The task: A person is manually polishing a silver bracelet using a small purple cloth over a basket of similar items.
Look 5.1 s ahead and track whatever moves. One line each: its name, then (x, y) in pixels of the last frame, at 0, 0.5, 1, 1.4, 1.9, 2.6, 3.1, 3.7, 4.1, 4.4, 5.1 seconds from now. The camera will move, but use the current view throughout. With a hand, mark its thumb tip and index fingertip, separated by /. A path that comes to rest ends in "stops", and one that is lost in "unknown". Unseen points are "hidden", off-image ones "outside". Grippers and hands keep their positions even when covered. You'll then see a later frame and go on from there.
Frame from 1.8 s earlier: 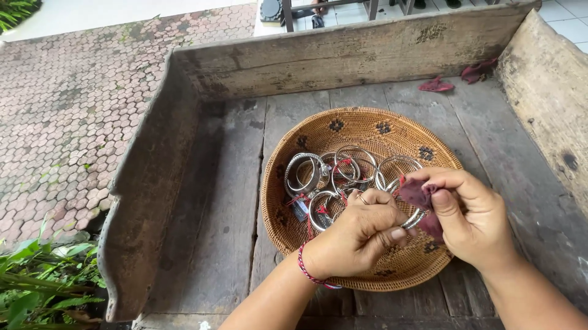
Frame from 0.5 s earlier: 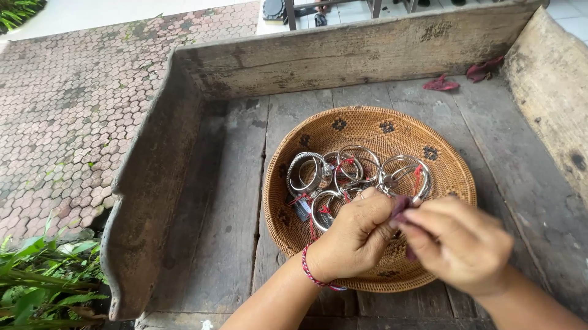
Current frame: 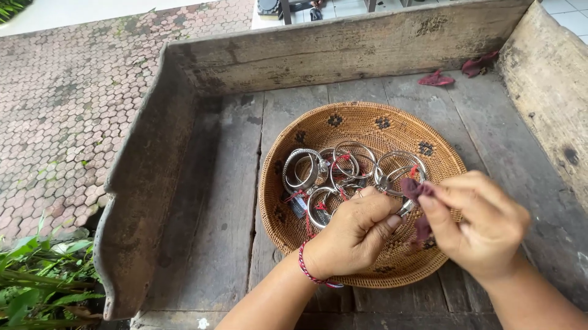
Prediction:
silver bracelet with pale stone: (401, 191) (403, 186) (411, 204) (407, 195) (407, 188) (414, 196) (421, 211) (402, 204) (404, 207) (399, 208) (396, 206)
small purple polishing cloth: (418, 202) (399, 211) (433, 199) (427, 202) (406, 209) (408, 217) (440, 195) (422, 199) (421, 203) (420, 211) (417, 210)
left hand: (398, 220)/(399, 222) (395, 218)/(387, 231) (399, 228)/(399, 237) (402, 228)/(403, 229) (378, 221)/(393, 232) (395, 228)/(411, 226) (398, 237)/(410, 244) (401, 234)/(394, 243) (406, 240)/(393, 250) (406, 240)/(384, 248) (403, 235)/(379, 243)
right hand: (426, 201)/(432, 194) (408, 224)/(408, 208) (449, 192)/(454, 186) (442, 209)/(442, 200) (417, 227)/(416, 210) (419, 233)/(419, 213) (456, 183)/(455, 177) (435, 195)/(435, 186) (437, 210)/(435, 199) (440, 210)/(428, 198) (435, 205)/(422, 196)

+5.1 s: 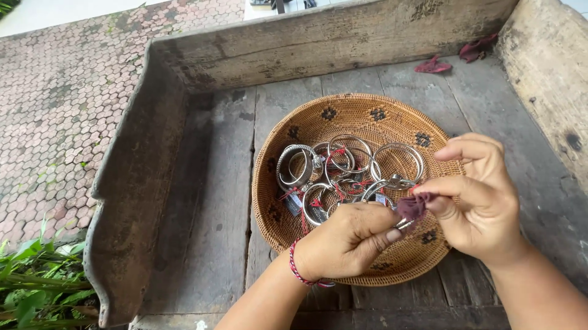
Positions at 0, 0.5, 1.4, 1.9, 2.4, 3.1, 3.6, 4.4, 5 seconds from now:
silver bracelet with pale stone: (391, 204) (390, 198) (379, 197) (382, 201) (391, 200) (395, 211) (392, 193) (385, 184) (384, 189)
small purple polishing cloth: (413, 206) (397, 228) (398, 225) (415, 205) (405, 224) (415, 201) (416, 191) (408, 206) (417, 230)
left hand: (399, 235)/(375, 242) (391, 228)/(372, 244) (397, 227)/(377, 240) (394, 230)/(367, 240) (396, 233)/(396, 233) (384, 235)/(399, 240) (395, 225)/(402, 224) (392, 219)/(381, 227) (395, 221)/(375, 230)
right hand: (433, 201)/(419, 191) (411, 238)/(403, 226) (415, 234)/(405, 217) (433, 197)/(417, 187) (427, 222)/(414, 217) (430, 199)/(417, 190) (415, 204)/(422, 186) (419, 206)/(416, 194) (421, 192)/(419, 181)

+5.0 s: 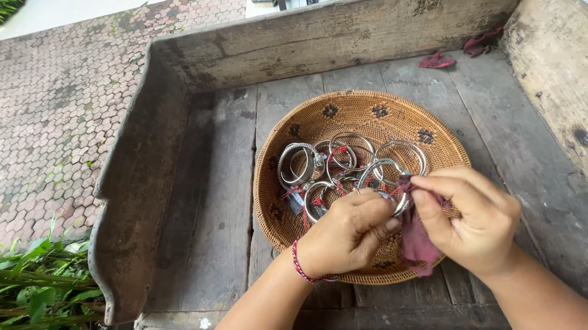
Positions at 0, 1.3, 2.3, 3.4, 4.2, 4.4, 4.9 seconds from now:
silver bracelet with pale stone: (383, 188) (375, 182) (389, 189) (374, 204) (371, 204) (375, 207) (379, 209)
small purple polishing cloth: (416, 229) (411, 194) (430, 199) (413, 191) (411, 205) (414, 208) (418, 199)
left hand: (394, 220)/(374, 230) (380, 219)/(391, 212) (394, 218)/(402, 212) (389, 228)/(370, 171) (382, 221)/(369, 174) (384, 229)/(371, 173) (392, 228)/(375, 176)
right hand: (421, 191)/(419, 180) (408, 187)/(401, 176) (426, 171)/(427, 172) (420, 189)/(414, 183) (392, 203)/(396, 190) (399, 195)/(402, 187) (409, 187)/(410, 182)

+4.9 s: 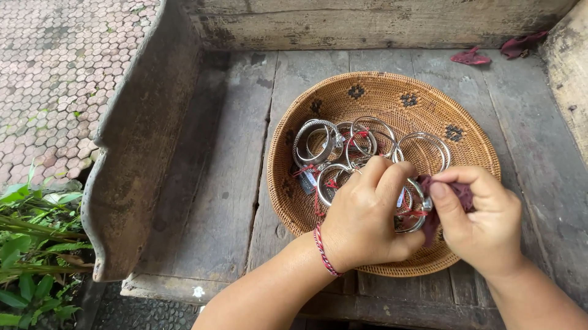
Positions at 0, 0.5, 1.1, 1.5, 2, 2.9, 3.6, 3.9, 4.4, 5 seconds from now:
silver bracelet with pale stone: (408, 205) (403, 203) (408, 214) (411, 220) (416, 201) (428, 205) (422, 210) (423, 215) (416, 213) (419, 203)
small purple polishing cloth: (445, 200) (440, 208) (452, 191) (441, 206) (465, 192) (447, 208) (450, 194) (443, 207) (427, 207) (426, 220)
left hand: (417, 227)/(410, 170) (413, 237)/(411, 177) (408, 251)/(436, 204) (419, 223)/(433, 223) (415, 188)/(401, 206) (429, 211)/(406, 221) (423, 206)/(401, 219) (422, 205)/(399, 219) (418, 198)/(389, 217) (415, 192)/(394, 210)
right hand: (438, 186)/(439, 181) (436, 210)/(438, 198) (457, 196)/(454, 187) (444, 214)/(438, 196) (476, 180)/(467, 166) (436, 189)/(426, 190) (466, 188)/(446, 174) (437, 219)/(428, 192) (450, 218)/(422, 183) (423, 208)/(416, 181)

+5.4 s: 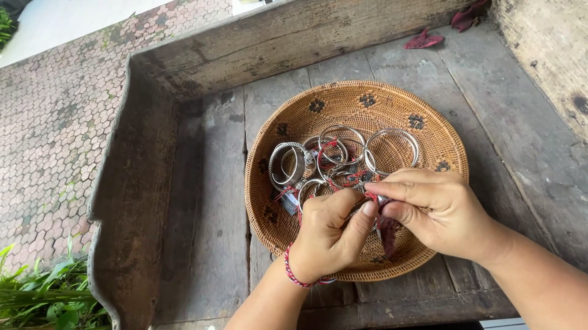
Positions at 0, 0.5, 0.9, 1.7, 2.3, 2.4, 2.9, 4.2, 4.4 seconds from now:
silver bracelet with pale stone: (375, 205) (377, 216) (378, 214) (389, 211) (383, 225) (374, 222) (377, 227) (381, 234) (371, 228)
small purple polishing cloth: (388, 225) (385, 214) (395, 216) (393, 226) (385, 218) (383, 212) (384, 219) (406, 206) (409, 205)
left hand: (370, 206)/(352, 225) (378, 214)/(368, 219) (381, 216)/(363, 220) (393, 223)/(381, 209) (379, 212)/(377, 215) (371, 203)/(370, 208) (373, 207)/(372, 212) (378, 213)/(372, 222) (364, 202)/(369, 218)
right hand: (387, 211)/(368, 186) (389, 217)/(363, 196) (383, 202)/(372, 199) (383, 189)/(401, 214) (390, 203)/(386, 209) (390, 209)/(371, 197) (391, 218)/(375, 206) (386, 216)/(395, 216) (394, 221)/(379, 197)

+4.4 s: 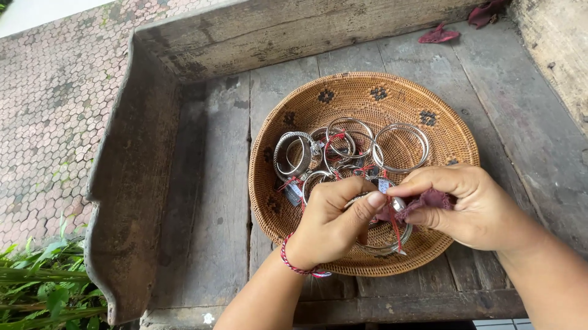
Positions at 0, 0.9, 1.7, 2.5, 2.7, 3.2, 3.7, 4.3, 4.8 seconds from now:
silver bracelet with pale stone: (382, 225) (374, 206) (390, 215) (386, 209) (384, 205) (382, 204) (373, 197) (385, 202) (374, 193)
small purple polishing cloth: (423, 204) (405, 208) (427, 215) (414, 199) (418, 201) (419, 202) (403, 208) (418, 191) (395, 203)
left hand: (380, 197)/(381, 214) (351, 191)/(359, 191) (389, 227)/(400, 230) (382, 206)/(379, 213) (386, 217)/(377, 224) (384, 218)/(387, 216) (377, 203)/(379, 200) (382, 207)/(379, 207) (367, 195)/(366, 203)
right hand: (405, 219)/(391, 194) (397, 216)/(380, 208) (408, 229)/(430, 233) (394, 208)/(386, 185) (398, 212)/(416, 216) (397, 210)/(396, 210) (421, 223)/(392, 190) (427, 189)/(417, 179) (411, 201)/(389, 189)

